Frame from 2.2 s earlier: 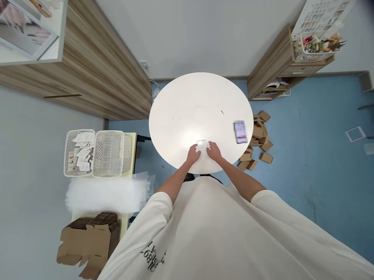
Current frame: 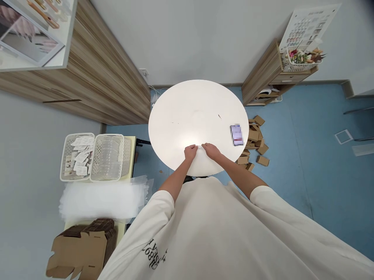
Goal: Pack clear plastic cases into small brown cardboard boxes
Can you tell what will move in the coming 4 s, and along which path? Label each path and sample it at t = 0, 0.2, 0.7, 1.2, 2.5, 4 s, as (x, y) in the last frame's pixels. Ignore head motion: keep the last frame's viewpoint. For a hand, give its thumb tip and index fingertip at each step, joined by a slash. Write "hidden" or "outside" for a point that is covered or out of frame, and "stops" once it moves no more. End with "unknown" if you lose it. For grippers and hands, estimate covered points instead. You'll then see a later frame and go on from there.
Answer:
left hand: (197, 147)/(197, 146) (197, 147)/(196, 145) (197, 155)/(196, 147) (198, 156)/(196, 150) (159, 157)/(159, 153) (78, 163)/(80, 160)
right hand: (206, 150)/(202, 149) (205, 150)/(202, 149) (207, 146)/(204, 140) (208, 152)/(205, 150) (169, 150)/(164, 148) (86, 161)/(83, 162)

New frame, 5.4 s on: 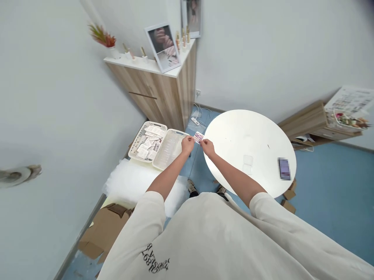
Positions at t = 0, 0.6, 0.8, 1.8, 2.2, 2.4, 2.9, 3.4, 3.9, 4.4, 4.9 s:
card of purple press-on nails: (198, 138) (248, 159) (251, 162) (250, 168) stops
left hand: (193, 139)/(195, 139) (244, 158)/(244, 157) (247, 162)/(246, 160) (248, 171)/(244, 167) (245, 165)/(243, 161) (245, 162)/(244, 158) (247, 160)/(244, 155) (249, 161)/(248, 158) (247, 170)/(247, 165) (240, 179)/(248, 170) (242, 178)/(248, 168)
right hand: (201, 141)/(201, 143) (252, 158)/(251, 158) (256, 163)/(255, 161) (254, 171)/(253, 169) (257, 168)/(255, 164) (257, 165)/(254, 161) (257, 161)/(255, 158) (260, 159)/(257, 157) (255, 172)/(252, 165) (254, 181)/(250, 169) (253, 181)/(250, 169)

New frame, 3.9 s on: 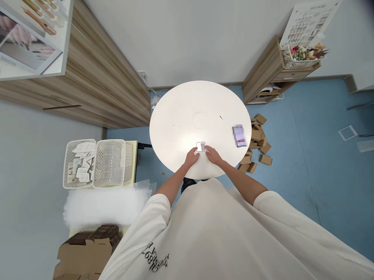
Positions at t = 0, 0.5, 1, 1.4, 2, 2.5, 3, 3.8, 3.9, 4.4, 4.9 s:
sheet of bubble wrap: hidden hidden hidden hidden hidden hidden hidden (107, 203) (105, 206) (97, 210) (132, 162)
left hand: (199, 154)/(199, 148) (195, 164)/(201, 152) (197, 163)/(202, 150) (195, 165)/(199, 151) (187, 169)/(187, 156) (155, 193)/(152, 181) (134, 217)/(130, 207) (136, 216)/(135, 206) (136, 216)/(134, 205) (133, 213)/(125, 202) (152, 184)/(145, 174)
right hand: (206, 153)/(204, 146) (209, 161)/(204, 150) (209, 161)/(204, 150) (210, 159)/(206, 148) (201, 159)/(198, 150) (162, 181)/(158, 174) (141, 197)/(139, 190) (136, 192)/(135, 190) (135, 194)/(131, 193) (120, 205)/(109, 202) (158, 170)/(152, 161)

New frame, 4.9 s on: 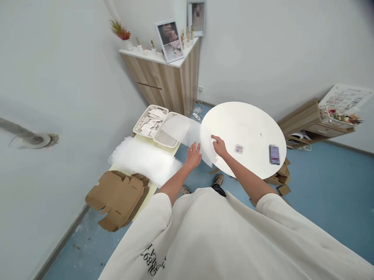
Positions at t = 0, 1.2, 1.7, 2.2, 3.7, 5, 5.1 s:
clear hinged plastic case: (239, 149) (239, 149) (239, 147) (230, 143) (247, 151) (238, 147) (238, 146)
sheet of bubble wrap: (190, 134) (265, 134) (261, 135) (257, 132) stops
left hand: (201, 154)/(200, 143) (236, 153)/(238, 149) (237, 151)/(241, 144) (228, 147)/(230, 141) (238, 152)/(239, 150) (233, 149)/(236, 143) (233, 147)/(236, 143)
right hand: (215, 143)/(211, 136) (259, 157)/(256, 152) (251, 161)/(249, 154) (240, 159)/(239, 152) (255, 165)/(251, 160) (245, 161)/(242, 160) (245, 159)/(242, 159)

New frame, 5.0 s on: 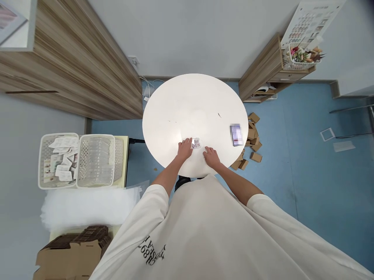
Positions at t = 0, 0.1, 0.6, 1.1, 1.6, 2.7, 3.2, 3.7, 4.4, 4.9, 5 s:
sheet of bubble wrap: (194, 134) (194, 134) (195, 127) (194, 129) (198, 130) (195, 135) (196, 132) (196, 132) (194, 144) (196, 138) (196, 137)
left hand: (191, 149)/(193, 139) (189, 147)/(192, 139) (184, 142)/(185, 138) (195, 151)/(200, 146) (193, 147)/(197, 141) (194, 146)/(194, 147) (188, 141)/(189, 134) (192, 146)/(194, 135) (194, 155)/(194, 148) (189, 143)/(190, 134) (190, 143)/(190, 133)
right hand: (207, 157)/(204, 156) (206, 156)/(204, 155) (204, 142)/(203, 143) (202, 138)/(202, 139) (206, 141)/(205, 138) (198, 146)/(198, 144) (205, 138)/(206, 132) (201, 144)/(199, 137) (198, 154)/(195, 149) (202, 140)/(202, 135) (204, 141)/(204, 137)

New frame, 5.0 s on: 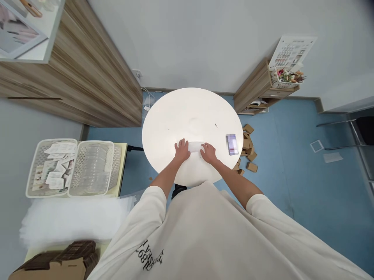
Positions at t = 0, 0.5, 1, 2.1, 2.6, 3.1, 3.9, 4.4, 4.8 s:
sheet of bubble wrap: (195, 145) (196, 149) (194, 153) (188, 147) (183, 148) (183, 147) (188, 144) stops
left hand: (188, 151)/(189, 141) (190, 156)/(191, 145) (192, 160)/(195, 151) (187, 158)/(191, 150) (180, 158)/(175, 156) (182, 157)/(178, 155) (188, 157)/(189, 154) (187, 161)/(191, 152) (187, 161)/(192, 152)
right hand: (202, 150)/(201, 145) (204, 153)/(205, 148) (200, 154)/(204, 151) (191, 157)/(192, 151) (191, 158)/(189, 151) (191, 159)/(189, 152) (194, 160)/(190, 151) (196, 163)/(189, 157) (197, 163)/(189, 156)

